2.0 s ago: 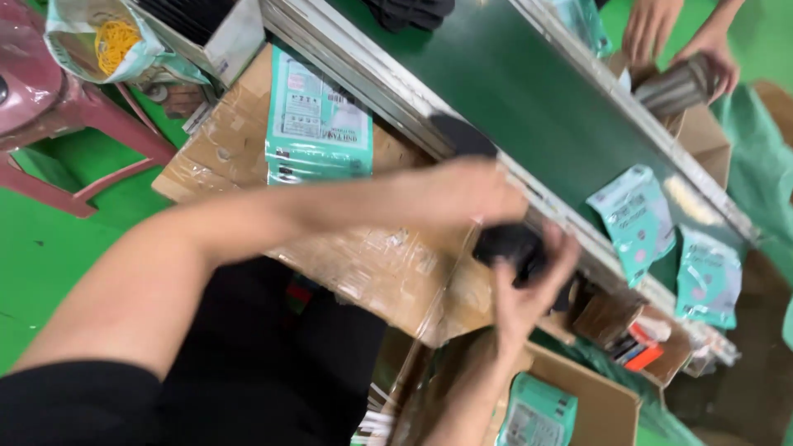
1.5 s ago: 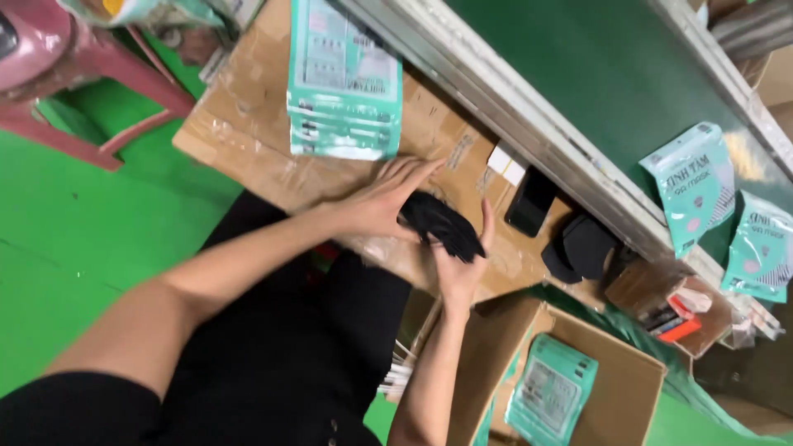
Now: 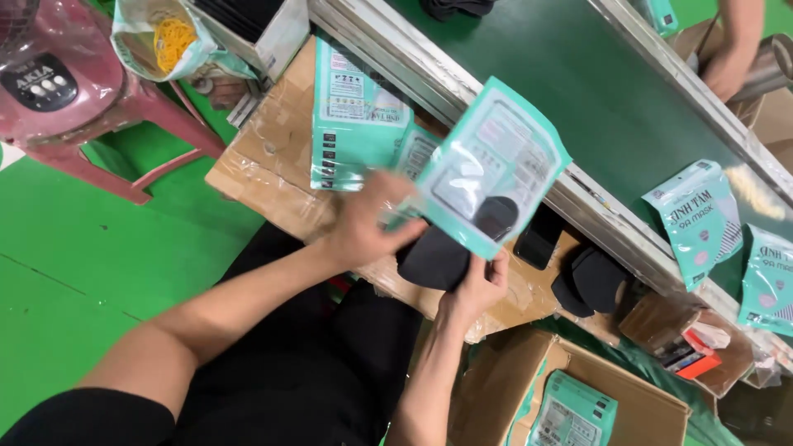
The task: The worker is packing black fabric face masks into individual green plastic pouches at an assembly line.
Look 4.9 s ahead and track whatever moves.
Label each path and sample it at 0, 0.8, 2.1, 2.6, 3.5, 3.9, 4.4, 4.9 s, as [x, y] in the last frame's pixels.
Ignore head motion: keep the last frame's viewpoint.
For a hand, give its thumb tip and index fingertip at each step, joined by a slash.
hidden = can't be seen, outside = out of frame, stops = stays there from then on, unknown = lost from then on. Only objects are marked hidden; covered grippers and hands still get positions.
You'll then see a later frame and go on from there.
stack of black face masks: [449, 248] [489, 194] [442, 294] hidden hidden hidden hidden hidden
green plastic pouch: [492, 167] [480, 196] [471, 296] [754, 221] [770, 246] stops
stack of black face masks: hidden hidden [570, 72] [566, 64] [475, 265] [478, 263] [466, 267] [433, 268]
green plastic pouch: [415, 155] [415, 155] [415, 155] [415, 155] [415, 155] [415, 155] [415, 155] [429, 201]
left hand: [433, 230]/[431, 205] [454, 311]/[453, 302] [459, 258]/[456, 247] [547, 112]/[601, 56] [440, 286]/[471, 207] [445, 273]/[463, 219] [402, 254]/[418, 243] [426, 237]/[436, 227]
right hand: [475, 242]/[479, 243] [485, 251]/[476, 245] [517, 281]/[522, 278] [683, 229]/[736, 235] [458, 274]/[502, 246] [480, 277]/[489, 263] [491, 275]/[513, 264] [459, 263]/[453, 255]

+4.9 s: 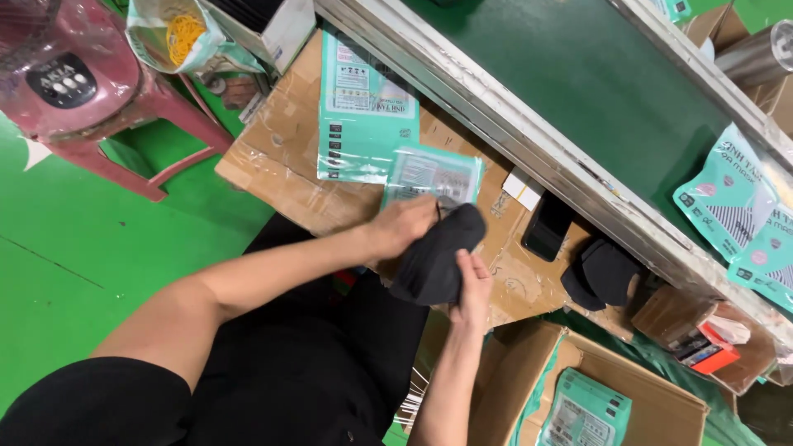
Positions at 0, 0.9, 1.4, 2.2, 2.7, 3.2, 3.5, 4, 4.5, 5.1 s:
stack of black face masks: [437, 256] [462, 228] [460, 231] [449, 244] [453, 258] [445, 260] [447, 269] [444, 288] [451, 258] [454, 280]
green plastic pouch: [431, 186] [487, 161] [467, 228] [471, 242] [476, 258] [454, 254] [451, 264] [455, 281] [472, 249] [475, 274]
left hand: [430, 226]/[440, 216] [444, 215]/[444, 202] [477, 256]/[501, 227] [450, 193]/[455, 193] [452, 219]/[453, 208] [461, 250]/[468, 239] [466, 255]/[469, 240] [469, 271]/[471, 259] [446, 208]/[440, 204] [464, 244]/[464, 233]
right hand: [464, 255]/[458, 247] [453, 264]/[451, 250] [475, 268]/[485, 262] [528, 272]/[544, 264] [564, 293]/[582, 294] [482, 276]/[498, 252] [494, 274]/[498, 256] [481, 278]/[487, 270] [525, 276]/[533, 264] [529, 272]/[532, 269]

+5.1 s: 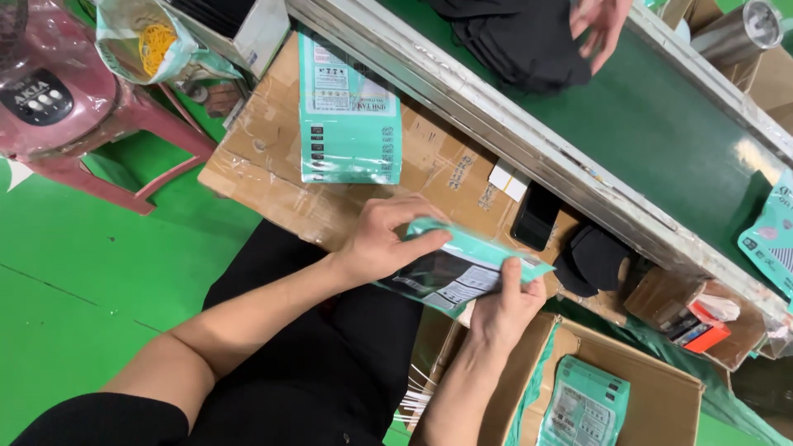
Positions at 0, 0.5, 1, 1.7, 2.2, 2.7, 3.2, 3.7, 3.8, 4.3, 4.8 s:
green plastic pouch: [461, 266] [454, 267] [455, 269] [683, 143] stops
stack of empty green pouches: [349, 114] [349, 114] [349, 114] [343, 113] [318, 161] [269, 209] [237, 270] [327, 180] [329, 184] [329, 198] [325, 192]
bundle of green pouches: [585, 405] [585, 405] [585, 405] [585, 405] [585, 405] [585, 405] [585, 405] [585, 405] [585, 405] [635, 429] [520, 274]
left hand: [445, 236]/[445, 225] [442, 240]/[438, 230] [455, 263]/[457, 250] [322, 108]/[297, 97] [309, 166]/[303, 159] [259, 199]/[268, 186] [217, 249]/[240, 215] [292, 197]/[294, 182] [296, 194]/[300, 180] [297, 198]/[301, 178] [226, 195]/[251, 145]
right hand: [514, 260]/[518, 258] [484, 258]/[489, 252] [474, 268]/[479, 261] [411, 138]/[418, 115] [334, 167]/[333, 160] [322, 160]/[322, 165] [125, 39]/[110, 24] [618, 319]/[630, 311] [625, 394]/[638, 390] [611, 440]/[622, 438] [471, 266]/[444, 240]

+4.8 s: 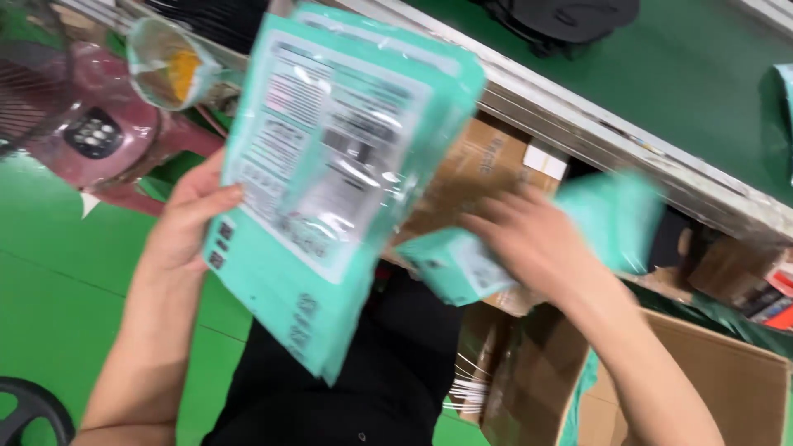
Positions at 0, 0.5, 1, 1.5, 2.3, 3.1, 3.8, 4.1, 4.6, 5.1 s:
stack of empty green pouches: [337, 180] [400, 180] [386, 164] [348, 136] stops
stack of black face masks: [564, 15] [564, 15] [564, 15] [564, 15] [546, 243] [495, 234] [509, 241] [515, 246] [493, 236] [501, 211]
single black face mask: hidden hidden hidden hidden hidden hidden [643, 253] [636, 235] stops
left hand: [241, 192]/[261, 142] [377, 168]/[382, 154] [346, 174]/[340, 139] [462, 88]/[471, 4] [493, 270]/[536, 184] [475, 240]/[487, 196] [476, 238]/[478, 229] [469, 246]/[492, 218] [468, 252]/[483, 196] [362, 161]/[365, 151]
right hand: [496, 241]/[465, 217] [495, 223]/[488, 215] [412, 203]/[430, 184] [440, 191]/[440, 175] [526, 251]/[557, 226] [529, 248]/[529, 224] [718, 277]/[710, 255] [562, 256]/[550, 227] [476, 255]/[496, 237] [519, 220]/[525, 201]

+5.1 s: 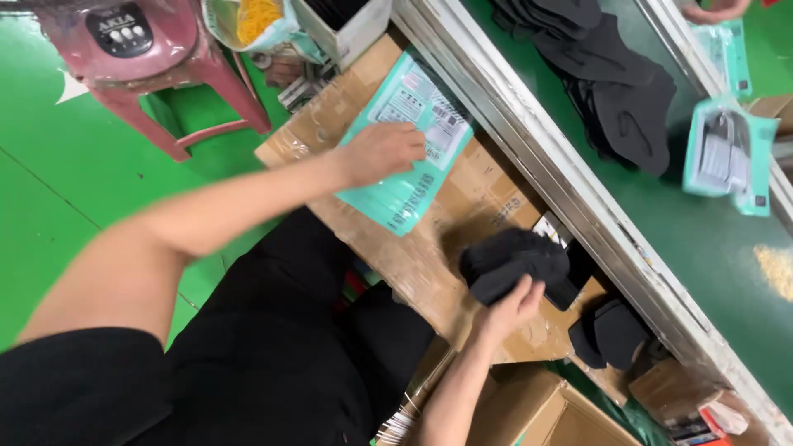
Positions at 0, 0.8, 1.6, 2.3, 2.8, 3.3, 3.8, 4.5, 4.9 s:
stack of black face masks: [514, 264] [477, 241] [533, 208] [494, 294] [498, 307] hidden hidden hidden hidden
green plastic pouch: [409, 134] [495, 182] [506, 207] [496, 287] [494, 296] [786, 265] [740, 272] stops
stack of black face masks: hidden hidden hidden [673, 118] [673, 118] [639, 107] [574, 324] [505, 270] [515, 282]
left hand: [408, 168]/[415, 161] [469, 249]/[472, 242] [472, 306]/[470, 306] [500, 237]/[487, 234] [505, 285]/[504, 271] [596, 140]/[669, 98] [520, 312]/[586, 303] [471, 280]/[505, 223] [468, 291]/[512, 229]
right hand: [526, 278]/[536, 263] [489, 246]/[511, 243] [509, 268]/[510, 262] [574, 315]/[574, 313] [530, 299]/[532, 295] [743, 306]/outside [522, 296]/[553, 276] [483, 273]/[542, 260] [492, 288]/[573, 275]

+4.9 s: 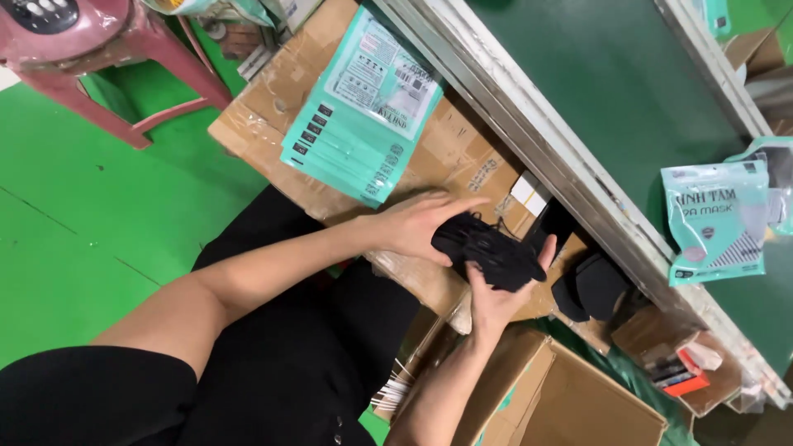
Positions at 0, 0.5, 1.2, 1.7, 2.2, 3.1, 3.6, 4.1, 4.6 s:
stack of black face masks: [489, 251] [463, 250] [419, 169] [404, 209] [448, 207] [459, 226] [454, 279] [468, 255] hidden
green plastic pouch: hidden hidden [363, 88] [426, 139] [472, 137] [484, 238] [462, 268] [494, 253] [704, 206]
stack of black face masks: hidden hidden hidden hidden hidden [609, 57] [609, 57] [609, 57] [592, 42]
left hand: [446, 264]/[487, 197] [437, 262]/[470, 197] [392, 123]/[392, 120] [418, 167]/[423, 153] [432, 187]/[433, 143] [479, 227]/[485, 212] [457, 222]/[459, 211] [488, 227]/[488, 209] [616, 70]/[628, 56]
right hand: [469, 259]/[550, 240] [455, 258]/[480, 236] [465, 171]/[465, 167] [435, 198]/[455, 206] [471, 209]/[484, 205] [496, 254]/[503, 238] [540, 271]/[539, 271] [522, 248]/[537, 247] [569, 250]/[594, 235]

